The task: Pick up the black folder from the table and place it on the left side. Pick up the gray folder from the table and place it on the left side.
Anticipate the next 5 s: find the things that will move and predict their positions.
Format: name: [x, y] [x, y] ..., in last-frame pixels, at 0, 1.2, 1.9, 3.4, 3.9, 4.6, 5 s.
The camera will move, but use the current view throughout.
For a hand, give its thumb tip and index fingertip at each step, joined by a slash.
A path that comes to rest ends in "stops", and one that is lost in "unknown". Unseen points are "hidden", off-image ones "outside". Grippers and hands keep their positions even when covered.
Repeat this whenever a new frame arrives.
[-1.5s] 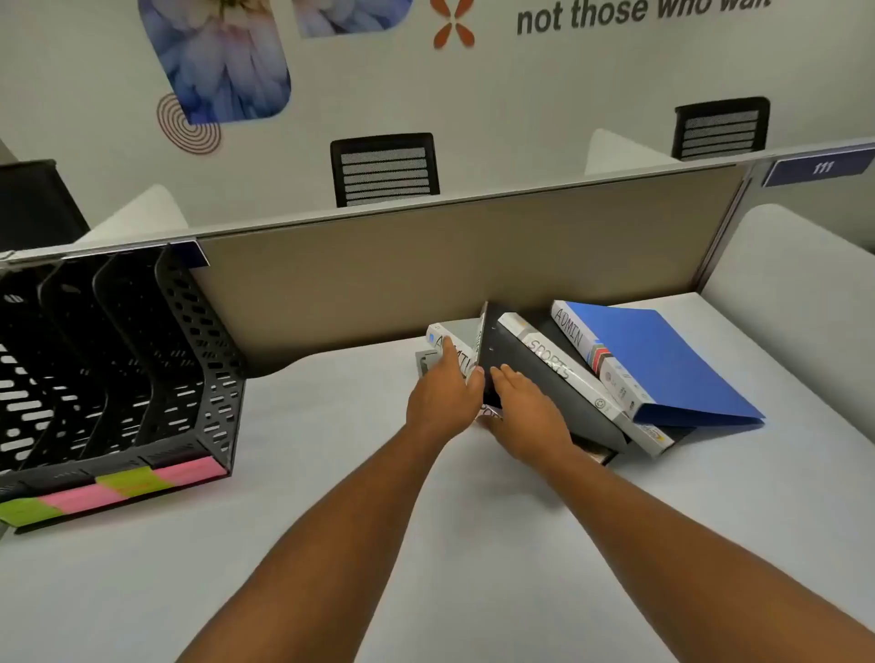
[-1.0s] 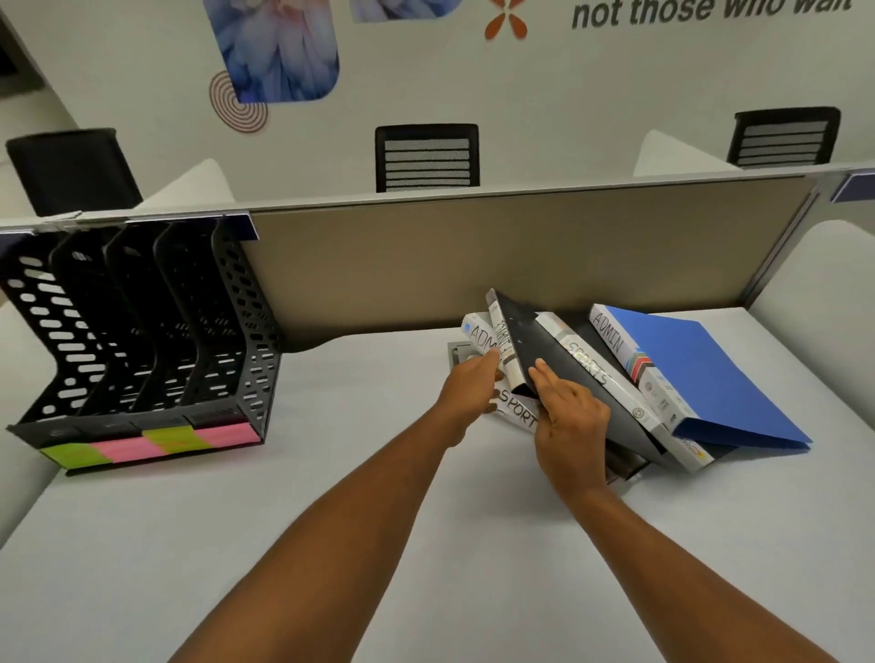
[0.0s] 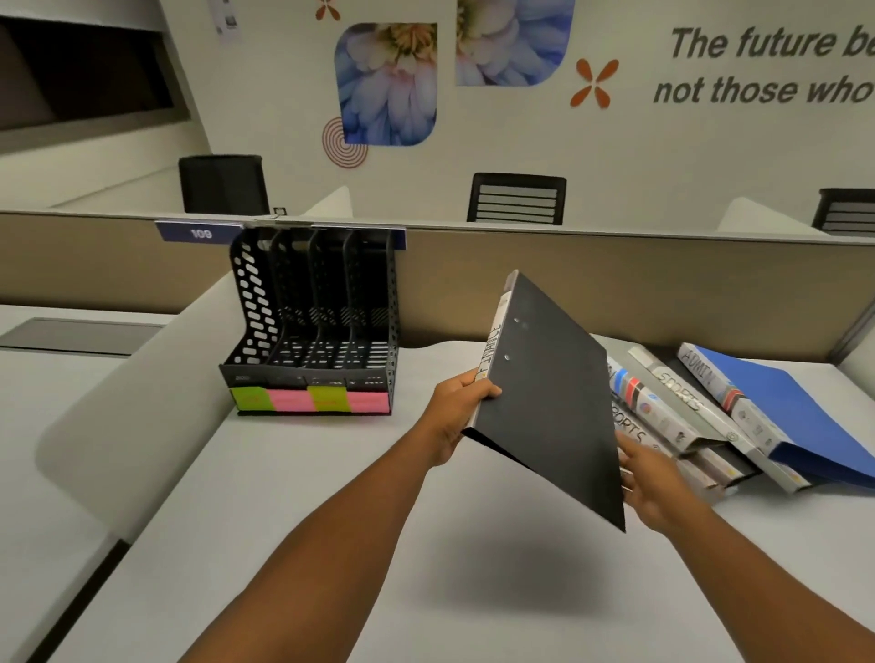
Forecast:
black folder with two rivets: [550, 394] [245, 545] [257, 534] [233, 523] [220, 525] stops
left hand: [495, 392]/[504, 381] [124, 620]/[145, 604] [142, 623]/[154, 598] [292, 612]/[270, 568] [262, 617]/[253, 578] [425, 558]/[419, 528] [554, 516]/[544, 490]
right hand: [611, 433]/[606, 435] [321, 637]/[301, 603] [329, 639]/[315, 634] [368, 593]/[358, 583] [357, 611]/[351, 600] [521, 581]/[506, 567] [628, 544]/[615, 528]

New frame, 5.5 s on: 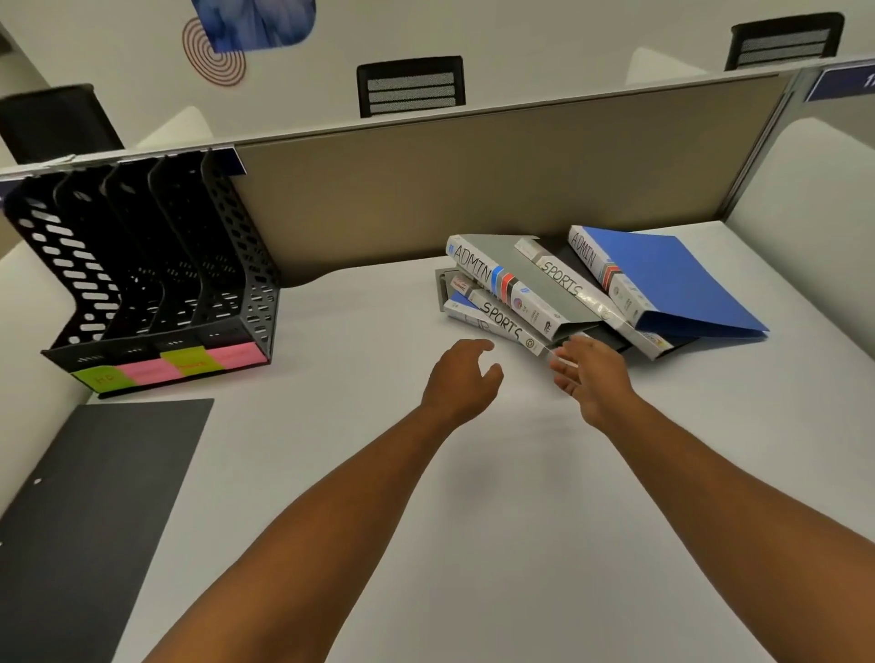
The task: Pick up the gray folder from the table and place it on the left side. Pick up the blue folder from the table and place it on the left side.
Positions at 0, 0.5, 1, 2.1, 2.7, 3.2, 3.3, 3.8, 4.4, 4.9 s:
gray ADMIN folder: [526, 283] [526, 288] [525, 288] [378, 383] [313, 450] [295, 467] [296, 467] [284, 458] stops
left hand: [497, 363]/[489, 341] [487, 358]/[478, 339] [434, 351]/[429, 333] [283, 413]/[290, 404] [206, 464]/[217, 470] [199, 466]/[196, 447] [203, 468]/[199, 441] [292, 445]/[301, 432] [477, 381]/[483, 359] [551, 321]/[552, 310]
right hand: [563, 345]/[565, 338] [547, 319]/[532, 342] [508, 314]/[501, 334] [434, 412]/[448, 419] [366, 498]/[369, 500] [368, 502]/[378, 504] [366, 490]/[380, 478] [408, 471]/[416, 464] [571, 384]/[568, 377] [657, 312]/[654, 323]

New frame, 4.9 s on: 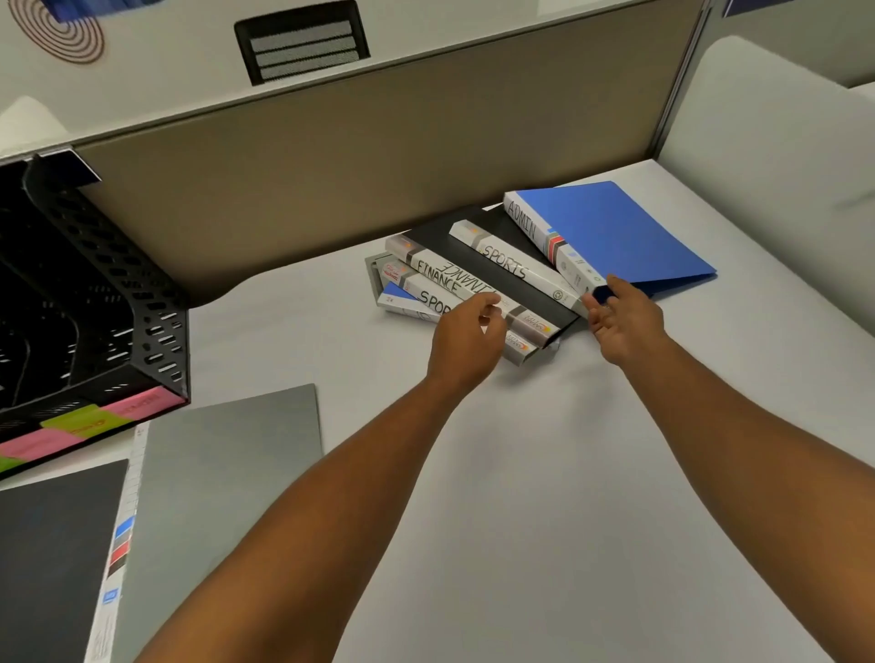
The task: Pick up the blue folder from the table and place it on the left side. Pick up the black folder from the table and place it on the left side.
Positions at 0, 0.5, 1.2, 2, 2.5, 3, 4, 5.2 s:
blue ADMIN folder: [608, 238] [605, 243] [450, 280] [269, 438] [257, 469] [234, 500] [196, 529] [196, 529]
black SPORTS folder: [526, 260] [526, 260] [526, 260] [526, 260] [526, 260] [526, 260] [526, 260] [586, 249]
left hand: [495, 309]/[495, 295] [470, 336]/[470, 323] [352, 354]/[374, 363] [168, 519]/[181, 502] [117, 553]/[130, 529] [99, 569]/[111, 549] [232, 490]/[247, 470] [516, 333]/[518, 321]
right hand: [605, 278]/[603, 289] [572, 282]/[572, 285] [412, 394]/[411, 371] [355, 492]/[382, 480] [333, 528]/[348, 516] [316, 565]/[335, 560] [381, 517]/[389, 525] [636, 291]/[626, 305]

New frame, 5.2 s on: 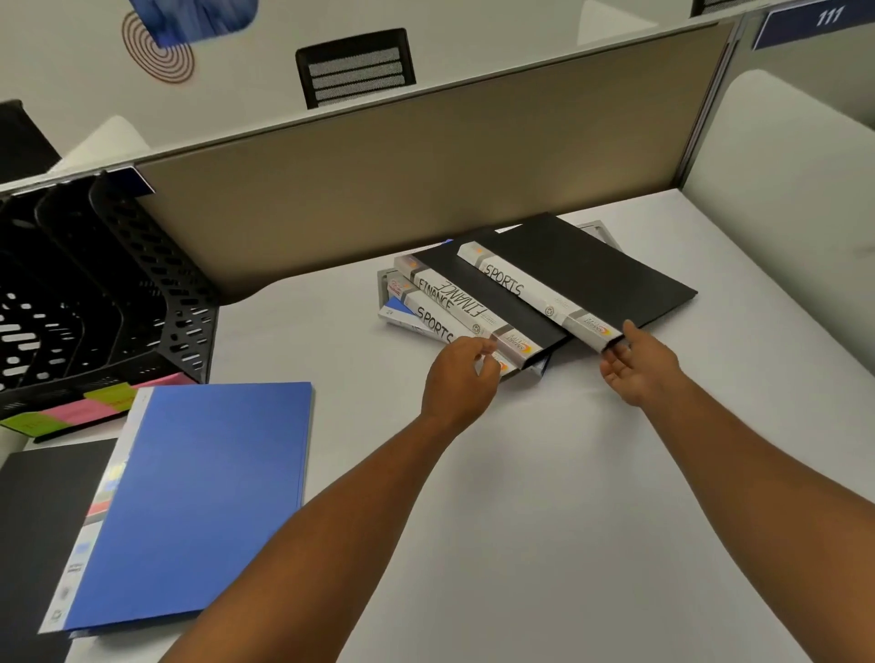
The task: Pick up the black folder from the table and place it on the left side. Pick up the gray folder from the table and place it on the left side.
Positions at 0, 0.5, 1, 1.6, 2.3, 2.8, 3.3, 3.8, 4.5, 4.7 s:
black SPORTS folder: [577, 278] [520, 299] [336, 424] [357, 494] [410, 498] stops
left hand: [488, 355]/[494, 343] [434, 365]/[443, 364] [303, 445]/[300, 434] [256, 521]/[272, 503] [309, 517]/[313, 511] [315, 523]/[307, 503] [347, 470]/[353, 438] [398, 415]/[401, 391] [392, 426]/[403, 411] [379, 437]/[389, 422]
right hand: [620, 323]/[611, 336] [529, 375]/[531, 379] [365, 512]/[366, 521] [452, 542]/[445, 521] [497, 576]/[486, 545] [487, 552]/[496, 532] [509, 481]/[506, 462] [533, 352]/[534, 360] [525, 349]/[528, 348] [501, 360]/[508, 358]

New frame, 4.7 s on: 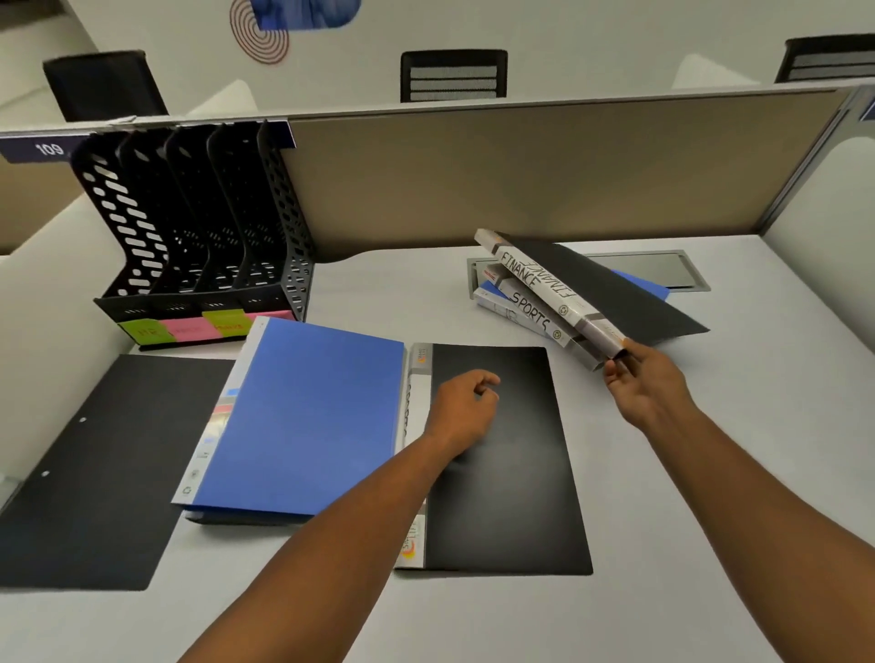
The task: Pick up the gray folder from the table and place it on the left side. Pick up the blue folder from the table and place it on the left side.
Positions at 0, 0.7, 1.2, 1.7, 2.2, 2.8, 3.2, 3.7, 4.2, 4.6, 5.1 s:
black FINANCE folder: [588, 295] [411, 348] [366, 357] [261, 391] [149, 429] [142, 456] [145, 452] [122, 453] stops
gray SPORTS folder: [543, 317] [543, 317] [543, 317] [543, 317] [543, 317] [543, 317] [543, 317] [543, 317] [543, 317] [543, 317] [583, 304]
left hand: [490, 391]/[499, 381] [398, 397]/[384, 400] [282, 413]/[282, 388] [136, 455]/[143, 429] outside/[27, 464] [5, 486]/[22, 468] [9, 498]/[17, 480] [91, 442]/[102, 416] [275, 382]/[288, 362] [412, 349]/[421, 339] [447, 360]/[456, 353]
right hand: [618, 341]/[616, 344] [441, 439]/[440, 425] [461, 375]/[458, 374] [310, 422]/[311, 422] [150, 483]/[157, 449] [124, 526]/[157, 486] [118, 543]/[157, 490] [105, 500]/[125, 481] [341, 424]/[331, 430] [495, 353]/[494, 348] [608, 338]/[610, 350]

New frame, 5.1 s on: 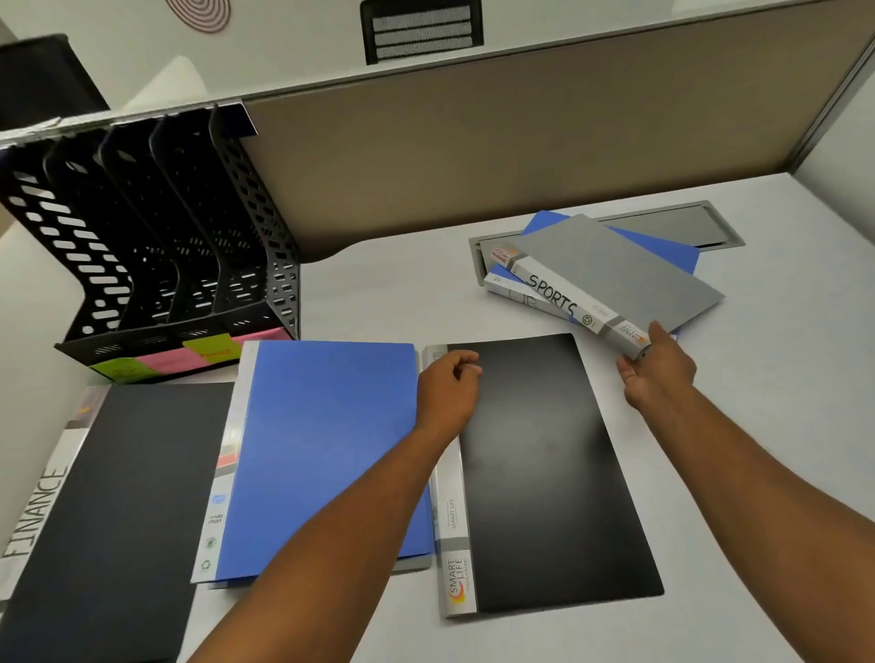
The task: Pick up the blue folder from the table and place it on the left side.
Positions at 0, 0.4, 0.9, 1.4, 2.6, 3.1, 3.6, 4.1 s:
gray SPORTS folder: [606, 282] [591, 277] [522, 342] [525, 426] [534, 467] stops
blue HR folder: [636, 252] [636, 252] [636, 252] [636, 252] [636, 252] [627, 278] [651, 274] [689, 314]
left hand: [469, 367]/[478, 357] [480, 387]/[492, 378] [471, 400]/[466, 393] [432, 486]/[440, 471] [541, 406]/[516, 374] [601, 362]/[578, 343] [639, 329]/[586, 330] [662, 372]/[627, 357]
right hand: [645, 322]/[647, 333] [605, 339]/[616, 332] [516, 452]/[518, 425] [636, 522]/[660, 505] [680, 421]/[672, 404] [679, 340]/[673, 337] [673, 337]/[659, 329] [710, 404]/[687, 396]

